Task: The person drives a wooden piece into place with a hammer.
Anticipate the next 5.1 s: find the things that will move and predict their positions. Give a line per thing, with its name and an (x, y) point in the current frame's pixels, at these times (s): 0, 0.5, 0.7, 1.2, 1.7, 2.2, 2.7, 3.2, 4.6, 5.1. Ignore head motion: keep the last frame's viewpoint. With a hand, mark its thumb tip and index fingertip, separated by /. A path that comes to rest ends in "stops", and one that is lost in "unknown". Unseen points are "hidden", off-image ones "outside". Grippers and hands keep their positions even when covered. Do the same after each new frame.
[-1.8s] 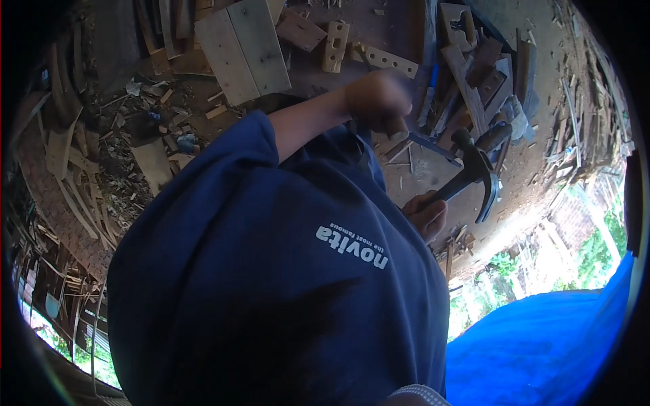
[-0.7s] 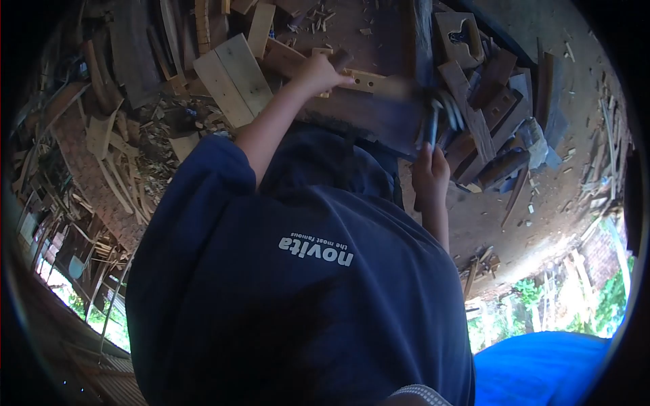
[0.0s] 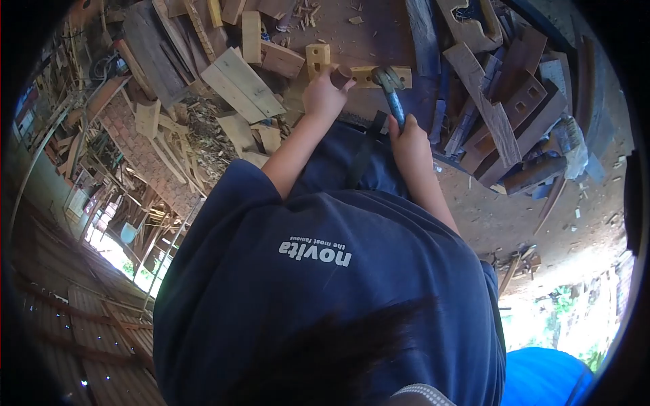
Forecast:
claw hammer: (394, 101) (393, 103) (389, 103) (389, 104) (384, 103) (381, 99) (381, 101) (383, 104) (373, 221) (372, 224)
wooden-handled chisel: (334, 84) (340, 75) (339, 81) (320, 76) (330, 111) (318, 104) (255, 104) (273, 106) (323, 143) (323, 147)
left hand: (356, 83)/(339, 72) (356, 82)/(342, 71) (357, 86)/(340, 76) (333, 82)/(327, 70) (331, 119)/(339, 85) (325, 108)/(325, 98) (269, 89)/(265, 95) (289, 96)/(287, 102) (342, 155)/(331, 146) (343, 158)/(332, 152)
right hand: (390, 118)/(404, 128) (386, 121)/(401, 130) (383, 120)/(398, 129) (379, 120)/(395, 129) (375, 119)/(391, 128) (373, 117)/(390, 125) (372, 119)/(390, 127) (372, 120)/(389, 127) (356, 233)/(362, 232) (354, 243)/(360, 235)

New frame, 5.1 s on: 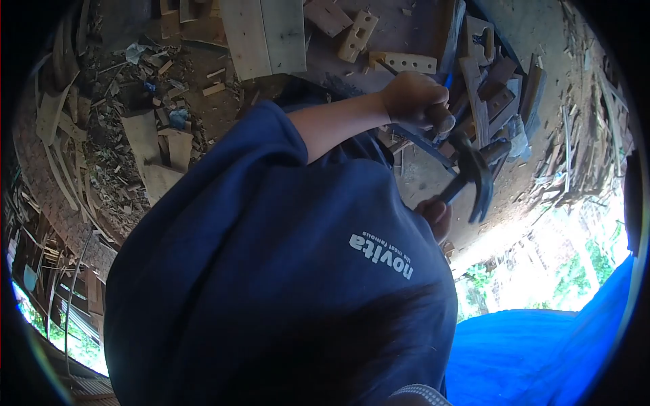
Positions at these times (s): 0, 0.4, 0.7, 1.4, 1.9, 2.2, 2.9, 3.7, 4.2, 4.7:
claw hammer: (460, 181) (505, 237) (492, 214) (485, 196) (445, 153) (439, 150) (415, 124) (414, 94) stops
wooden-handled chisel: (419, 101) (432, 112) (428, 102) (426, 74) (371, 51) (366, 60) (373, 62) (374, 65) (375, 77) (373, 74)
left hand: (446, 114)/(440, 106) (459, 129)/(449, 121) (457, 117)/(448, 110) (438, 88)/(437, 70) (390, 64)/(380, 25) (382, 67)/(372, 44) (385, 76)/(379, 51) (382, 81)/(380, 62) (386, 95)/(379, 71) (389, 89)/(379, 70)
right hand: (446, 204)/(428, 203) (492, 252)/(471, 226) (481, 232)/(455, 214) (478, 211)/(447, 205) (441, 172)/(423, 183) (435, 167)/(417, 176) (412, 137)/(395, 149) (411, 103)/(403, 116) stops

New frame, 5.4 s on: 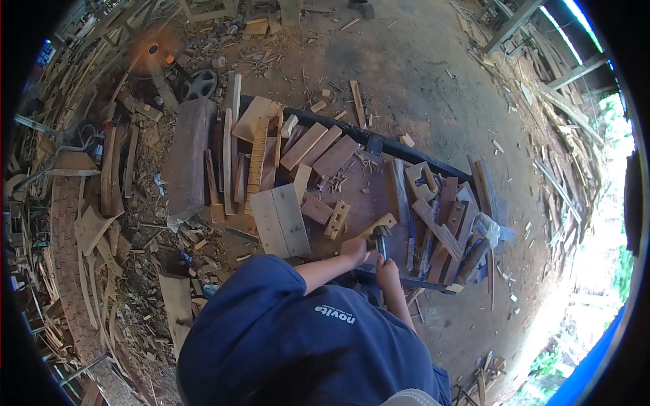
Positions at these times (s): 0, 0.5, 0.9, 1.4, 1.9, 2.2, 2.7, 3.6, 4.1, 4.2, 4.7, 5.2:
wooden-handled chisel: (359, 250) (353, 244) (346, 239) (351, 238) (364, 206) (372, 214) (376, 231) (385, 273) stops
left hand: (371, 248)/(363, 247) (368, 246)/(356, 239) (358, 244)/(351, 240) (365, 245)/(355, 238) (384, 199)/(377, 205) (390, 208)/(384, 212) (394, 236)/(388, 235) (390, 296)/(396, 290) stops
right hand: (380, 254)/(383, 265) (382, 255)/(385, 265) (381, 255)/(386, 264) (382, 255)/(386, 265) (382, 254)/(386, 264) (381, 255)/(385, 265) (382, 255)/(385, 266) (380, 263)/(384, 263) (379, 267)/(383, 261) (380, 269)/(383, 262) (392, 269)/(389, 258) (393, 268)/(392, 261)

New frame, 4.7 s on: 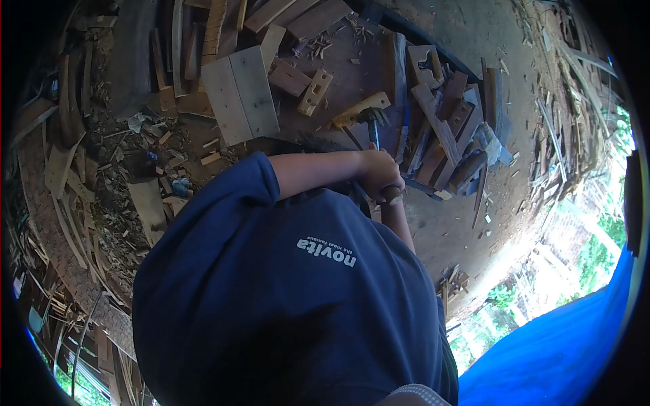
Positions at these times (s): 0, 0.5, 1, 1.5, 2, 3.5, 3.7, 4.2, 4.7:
claw hammer: (373, 132) (373, 132) (377, 132) (379, 132) (442, 238) (404, 218) (428, 259) (428, 253) (421, 209)
wooden-handled chisel: (376, 167) (376, 167) (375, 167) (376, 167) (373, 147) (373, 157) stops
left hand: (379, 199)/(391, 191) (379, 197)/(388, 190) (380, 197)/(391, 189) (382, 194)/(392, 187) (382, 177)/(393, 169) stops
right hand: (381, 161)/(378, 146) (383, 160)/(381, 150) (384, 160)/(384, 156) (391, 165)/(390, 165) (429, 235)/(412, 237) (391, 236)/(379, 242) (407, 267)/(393, 258) (402, 243)/(387, 244) (408, 226)/(394, 230)

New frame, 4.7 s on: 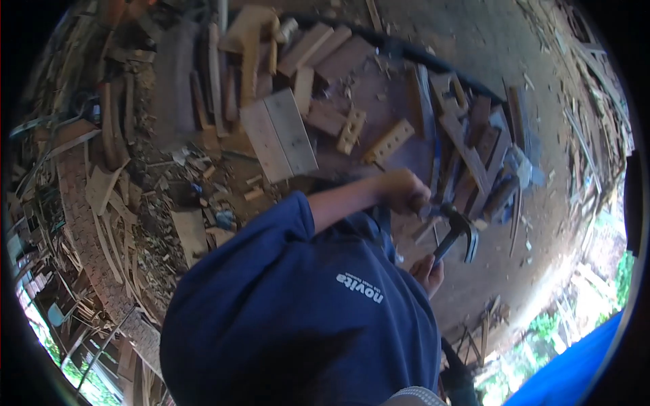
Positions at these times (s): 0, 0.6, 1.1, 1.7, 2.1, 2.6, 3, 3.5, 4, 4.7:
claw hammer: (449, 239) (430, 200) (430, 201) (434, 204) (457, 216) (455, 211) (449, 214) (477, 222) (480, 244) (480, 248)
wooden-handled chisel: (403, 190) (400, 191) (400, 194) (402, 199) (424, 204) (417, 202) (412, 205) (413, 220) (424, 234) (432, 239)
left hand: (412, 211)/(419, 204) (383, 188)/(393, 173) (381, 161)/(391, 156) (392, 163)/(389, 154) (392, 161)/(390, 158) (389, 160)/(396, 157) (386, 163)/(395, 162) (388, 166)/(398, 163) (371, 179)/(395, 163) (377, 168)/(394, 158)
right hand: (436, 255)/(424, 260) (411, 213)/(423, 203) (415, 216)/(424, 218) (415, 220)/(426, 214) (437, 226)/(447, 224) (436, 223)/(446, 218) (431, 225)/(441, 217) (432, 230)/(449, 224) (439, 251)/(457, 252) (442, 255)/(460, 254)

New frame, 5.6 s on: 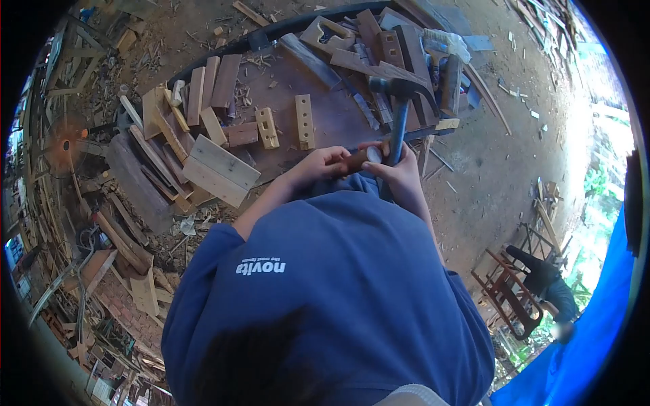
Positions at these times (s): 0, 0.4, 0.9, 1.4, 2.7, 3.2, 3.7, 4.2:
claw hammer: (398, 127) (432, 95) (433, 81) (426, 95) stops
wooden-handled chisel: (349, 164) (288, 155) (281, 191) (268, 190) (251, 206) (253, 206) (254, 197) (256, 195)
left hand: (347, 172)/(350, 158) (304, 161)/(293, 154) (292, 196)/(281, 193) (279, 192)/(269, 192) (258, 206)/(250, 205) (259, 207)/(251, 207) (260, 198)/(251, 195) (263, 198)/(254, 194)
right hand: (366, 167)/(382, 151) (422, 107)/(426, 117) (429, 90)/(437, 94) (329, 127)/(323, 115) (300, 149)/(298, 144) (299, 131)/(297, 123) (301, 150)/(316, 138) (310, 142)/(317, 133)

